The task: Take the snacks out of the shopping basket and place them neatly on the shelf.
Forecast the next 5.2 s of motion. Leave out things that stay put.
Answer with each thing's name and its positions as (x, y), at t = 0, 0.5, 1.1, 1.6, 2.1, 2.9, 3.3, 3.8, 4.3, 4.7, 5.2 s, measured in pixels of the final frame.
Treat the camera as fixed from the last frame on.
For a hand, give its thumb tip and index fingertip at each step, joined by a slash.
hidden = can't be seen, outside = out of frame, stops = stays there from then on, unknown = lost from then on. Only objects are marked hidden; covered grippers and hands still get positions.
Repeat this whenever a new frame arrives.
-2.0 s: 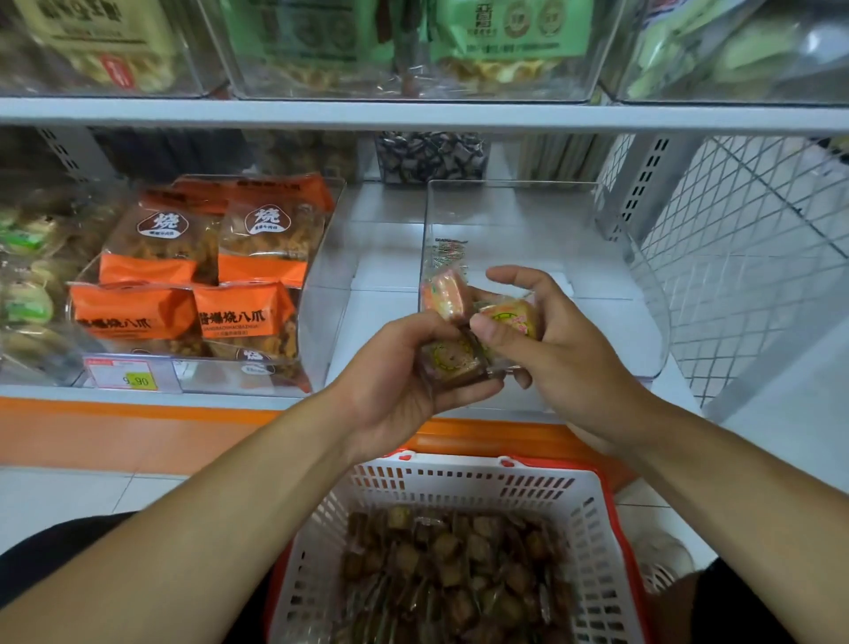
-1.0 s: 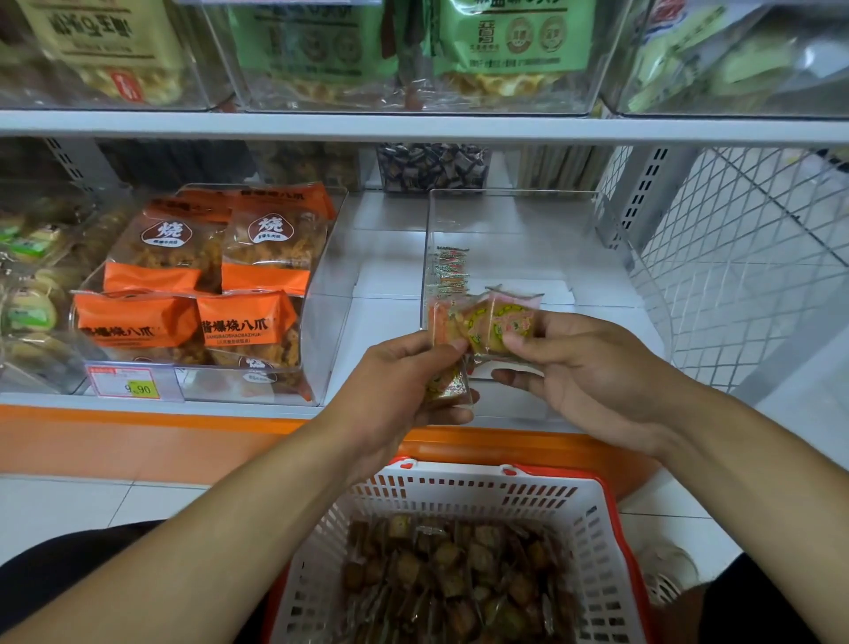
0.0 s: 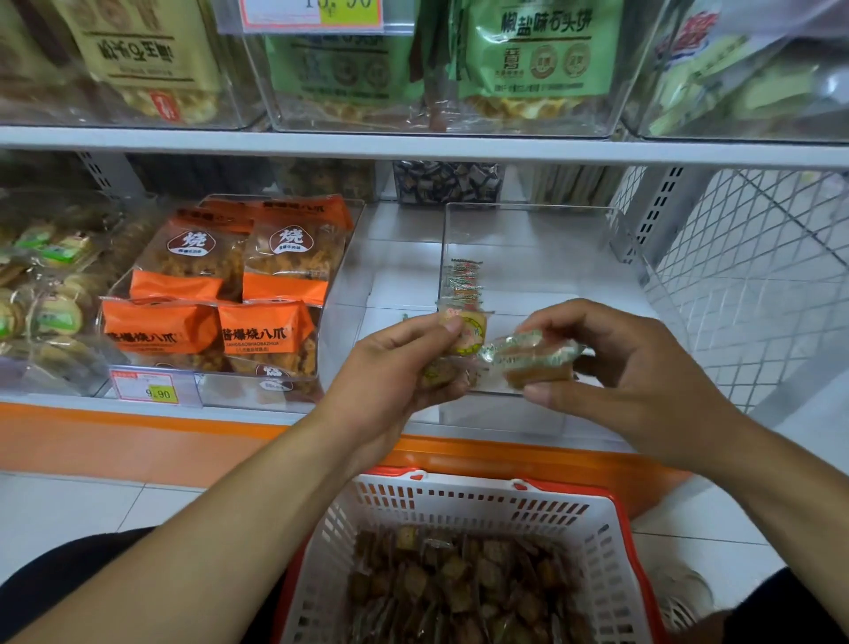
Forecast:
bunch of small wrapped snacks: (533, 360) (518, 356) (536, 350) (527, 371) (512, 348) (469, 364) (466, 382) (464, 405) stops
small wrapped brown snack: (439, 372) (445, 369) (451, 380) (452, 386) (454, 377) (427, 379) (426, 377) (455, 361) (491, 321) (475, 332) (468, 355)
left hand: (460, 323)/(474, 327) (486, 346)/(486, 324) (472, 344)/(491, 325) (475, 355)/(494, 341) (487, 360)/(495, 329) (433, 344)/(426, 322) (430, 348)/(425, 330) (461, 336)/(419, 304) (407, 350)/(404, 318) (411, 351)/(408, 319) (410, 358)/(410, 323)
right hand: (521, 389)/(516, 335) (521, 372)/(500, 336) (564, 373)/(537, 315) (544, 391)/(514, 331) (529, 358)/(498, 333) (472, 396)/(462, 359) (484, 386)/(477, 363) (439, 397)/(439, 335) (492, 336)/(486, 312) (472, 338)/(479, 321) (471, 363)/(473, 345)

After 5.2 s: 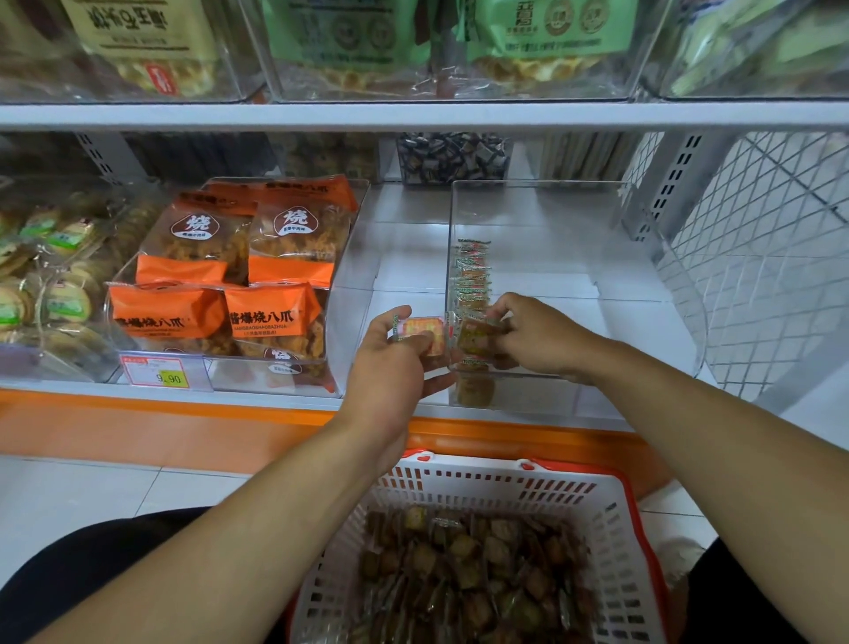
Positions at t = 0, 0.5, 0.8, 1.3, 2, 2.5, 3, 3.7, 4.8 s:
small wrapped brown snack: (478, 336) (476, 344) (476, 346) (475, 350) (479, 354) (479, 354) hidden hidden hidden
small wrapped orange and yellow snack: (422, 335) (423, 336) (422, 336) (424, 337) (474, 299) (483, 293) (492, 296) (481, 296) (517, 265)
left hand: (420, 339)/(419, 304) (419, 338)/(419, 305) (419, 338)/(420, 305) (423, 336)/(418, 304) (436, 332)/(424, 291) (461, 331)/(458, 306) (517, 420)/(527, 349) (523, 428)/(529, 349) (529, 428)/(531, 349)
right hand: (480, 344)/(482, 326) (492, 347)/(484, 328) (482, 353)/(480, 334) (473, 344)/(489, 339) (480, 323)/(469, 294) (495, 306)/(487, 281) (496, 305)/(488, 287) (475, 299)/(498, 282) (514, 277)/(530, 264)

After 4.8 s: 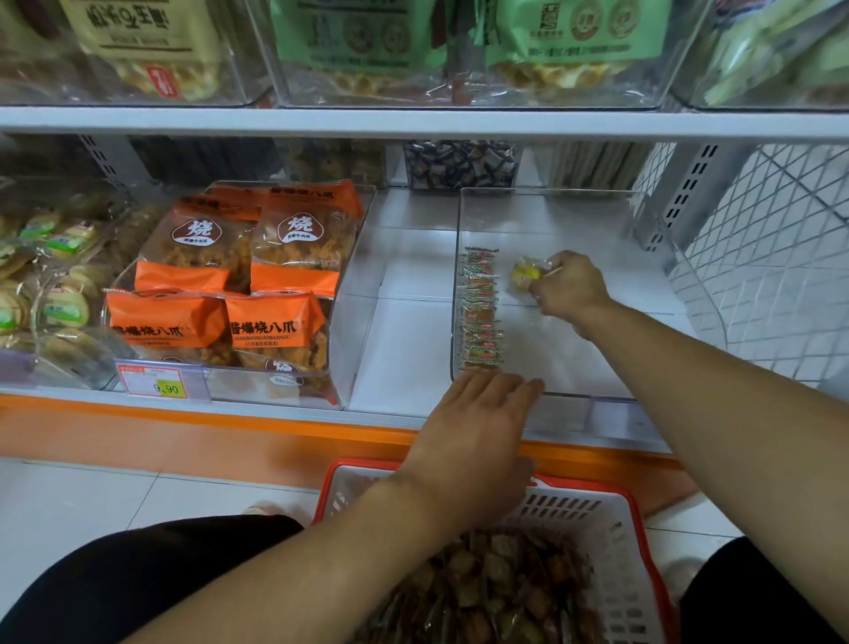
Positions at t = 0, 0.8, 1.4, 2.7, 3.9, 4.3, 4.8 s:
small wrapped orange and yellow snack: (527, 275) (507, 265) (510, 273) stops
bunch of small wrapped snacks: hidden hidden hidden hidden outside outside (520, 544)
bunch of small wrapped snacks: hidden hidden hidden hidden outside outside (446, 547)
left hand: (540, 449)/(543, 366) (539, 446)/(552, 360) (549, 469)/(554, 422) outside outside (475, 624)/outside (470, 520)/(486, 525)
right hand: (523, 287)/(539, 274) (521, 271)/(520, 265) (540, 254)/(524, 252) outside/(469, 635) outside outside/(470, 643) (497, 529)/(485, 496)

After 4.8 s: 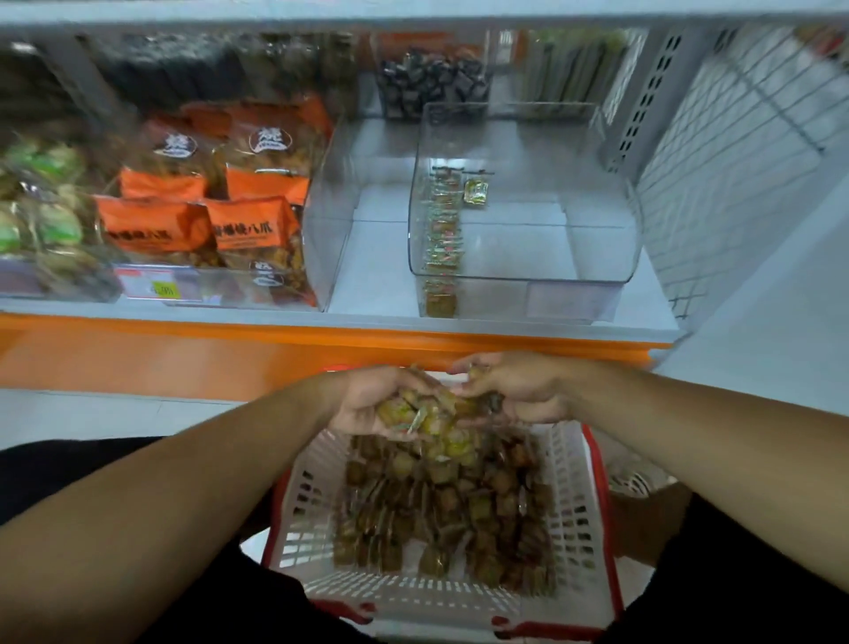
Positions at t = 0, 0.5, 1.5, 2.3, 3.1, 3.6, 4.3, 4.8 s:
bunch of small wrapped snacks: (471, 405) (486, 298) (469, 252) (475, 254) (468, 258) (475, 253) (493, 194) (475, 194)
bunch of small wrapped snacks: (411, 414) (418, 343) (410, 288) (414, 277) (421, 295) (430, 266) (448, 235) (462, 223)
left hand: (432, 394)/(445, 397) (436, 315)/(455, 316) (441, 280)/(437, 264) (454, 275)/(438, 247) (413, 259)/(441, 245) (431, 226)/(466, 216) (470, 209)/(477, 200) (497, 223)/(498, 207)
right hand: (452, 394)/(443, 372) (457, 300)/(466, 271) (469, 257)/(465, 223) (485, 272)/(463, 237) (481, 277)/(445, 260) (486, 262)/(452, 251) (487, 229)/(502, 183) (482, 208)/(506, 157)

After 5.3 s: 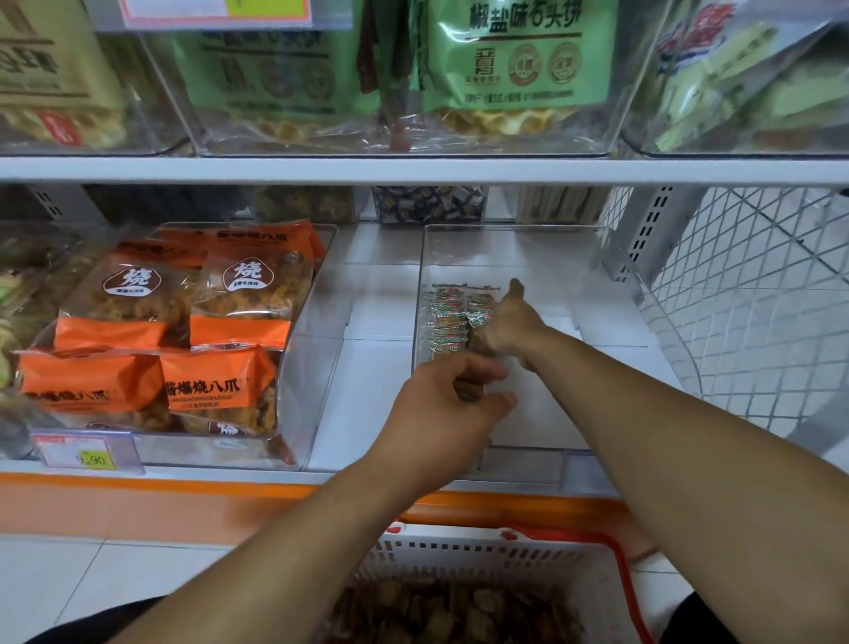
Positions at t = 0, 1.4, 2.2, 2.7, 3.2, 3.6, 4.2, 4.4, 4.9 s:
bunch of small wrapped snacks: (468, 386) (486, 382) (456, 373) (489, 350) (485, 342) stops
left hand: (513, 384)/(511, 365) (483, 390)/(446, 271) (408, 328)/(432, 291) (527, 466)/(516, 374) (518, 470)/(511, 380) (515, 470)/(509, 382) (432, 548)/(439, 530) outside outside
right hand: (478, 335)/(520, 280) (490, 378)/(479, 341) (445, 386)/(424, 375) (489, 372)/(494, 341) (494, 345)/(497, 297) (481, 345)/(497, 301) (486, 429)/(467, 436) (441, 629)/(422, 630) outside

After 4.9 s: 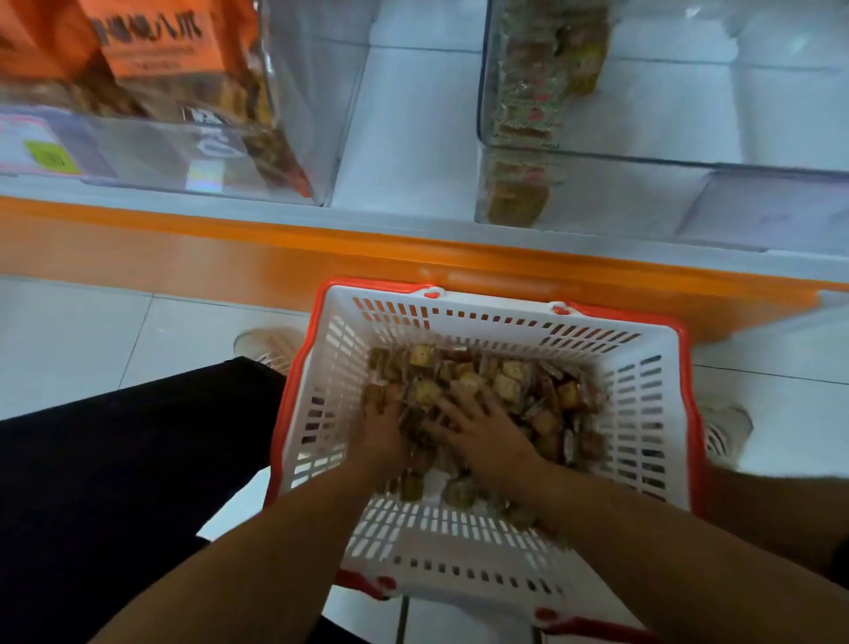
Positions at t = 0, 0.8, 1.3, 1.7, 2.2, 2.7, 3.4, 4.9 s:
bunch of small wrapped snacks: hidden hidden (467, 427) (523, 338) (734, 0) (716, 60) (664, 81) hidden
bunch of small wrapped snacks: hidden hidden (430, 413) (432, 329) (500, 94) (560, 99) (596, 122) outside
left hand: (432, 445)/(410, 399) (431, 438)/(423, 422) (435, 424)/(432, 416) (444, 330)/(465, 304) (517, 82)/(549, 43) (690, 96)/(640, 3) (693, 95)/(662, 21) outside
right hand: (461, 458)/(429, 419) (474, 459)/(454, 435) (455, 448)/(463, 433) (522, 350)/(540, 333) outside (748, 32)/(623, 56) (654, 114)/(665, 53) outside

